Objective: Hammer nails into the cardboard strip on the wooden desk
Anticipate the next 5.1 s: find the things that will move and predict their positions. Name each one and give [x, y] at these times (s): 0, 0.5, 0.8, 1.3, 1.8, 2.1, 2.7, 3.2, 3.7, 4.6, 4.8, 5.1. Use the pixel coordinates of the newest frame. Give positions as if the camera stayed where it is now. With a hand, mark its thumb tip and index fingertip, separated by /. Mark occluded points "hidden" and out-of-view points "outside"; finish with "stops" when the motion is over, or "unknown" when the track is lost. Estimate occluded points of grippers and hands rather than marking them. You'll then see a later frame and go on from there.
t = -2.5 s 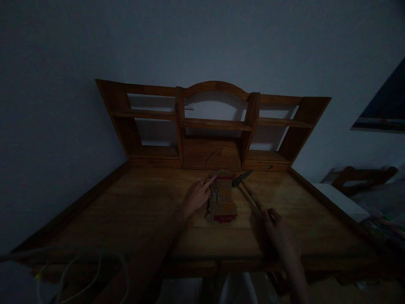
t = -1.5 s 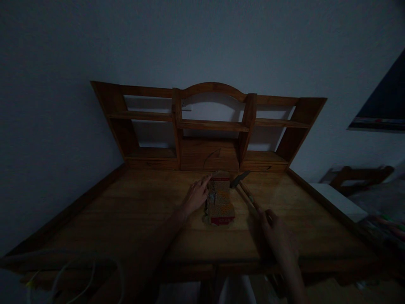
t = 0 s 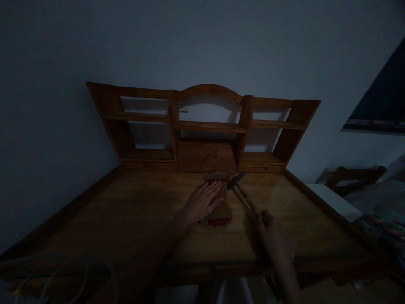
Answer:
wooden-handled hammer: [246, 201] [246, 202] [243, 205] [242, 207] [247, 203] [247, 204] [249, 203] [273, 203] [283, 205] [283, 210] [285, 213] [285, 213]
brown and red cardboard strip: [218, 202] [218, 202] [218, 202] [218, 202] [218, 202] [218, 202] [217, 200] [251, 204] [265, 203] stops
left hand: [221, 201]/[224, 185] [202, 182]/[205, 172] [197, 181]/[200, 174] [198, 182]/[201, 175] [198, 182]/[202, 174] [199, 183]/[202, 175] [200, 185]/[204, 183] [239, 201]/[240, 198] [254, 198]/[254, 197] [240, 217]/[238, 220] [226, 218]/[228, 221] [220, 217]/[224, 217]
right hand: [259, 213]/[260, 218] [259, 214]/[261, 220] [255, 219]/[258, 222] [253, 217]/[258, 220] [256, 211]/[260, 223] [254, 217]/[260, 221] [255, 215]/[261, 224] [279, 211]/[285, 223] [285, 207]/[288, 221] [284, 211]/[289, 219] unknown

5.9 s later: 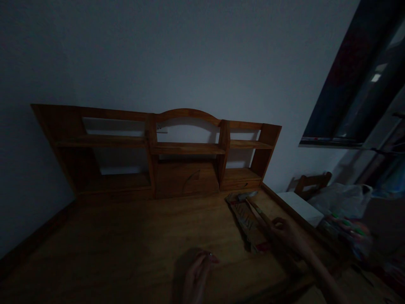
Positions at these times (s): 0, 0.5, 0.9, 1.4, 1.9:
left hand: [212, 256]/[216, 263] [210, 254]/[217, 262] [210, 256]/[215, 261] [210, 257]/[214, 263] [241, 235]/[243, 236]
right hand: [270, 224]/[271, 226] [268, 227]/[269, 223] [267, 225]/[268, 224] [266, 228]/[267, 231] [261, 228]/[266, 231]

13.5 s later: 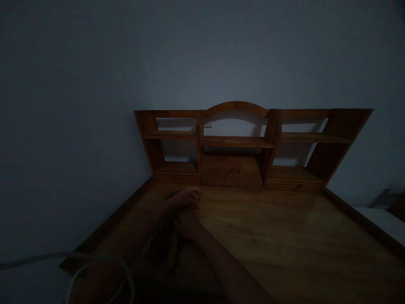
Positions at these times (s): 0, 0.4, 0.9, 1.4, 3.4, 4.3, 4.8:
small metal nail: [198, 203] [198, 200] [199, 200] [196, 199] [188, 187] hidden hidden
left hand: [199, 204]/[202, 196] [199, 202]/[202, 194] [200, 201]/[200, 199] [198, 200]/[197, 200] [185, 189]/[186, 191] unknown

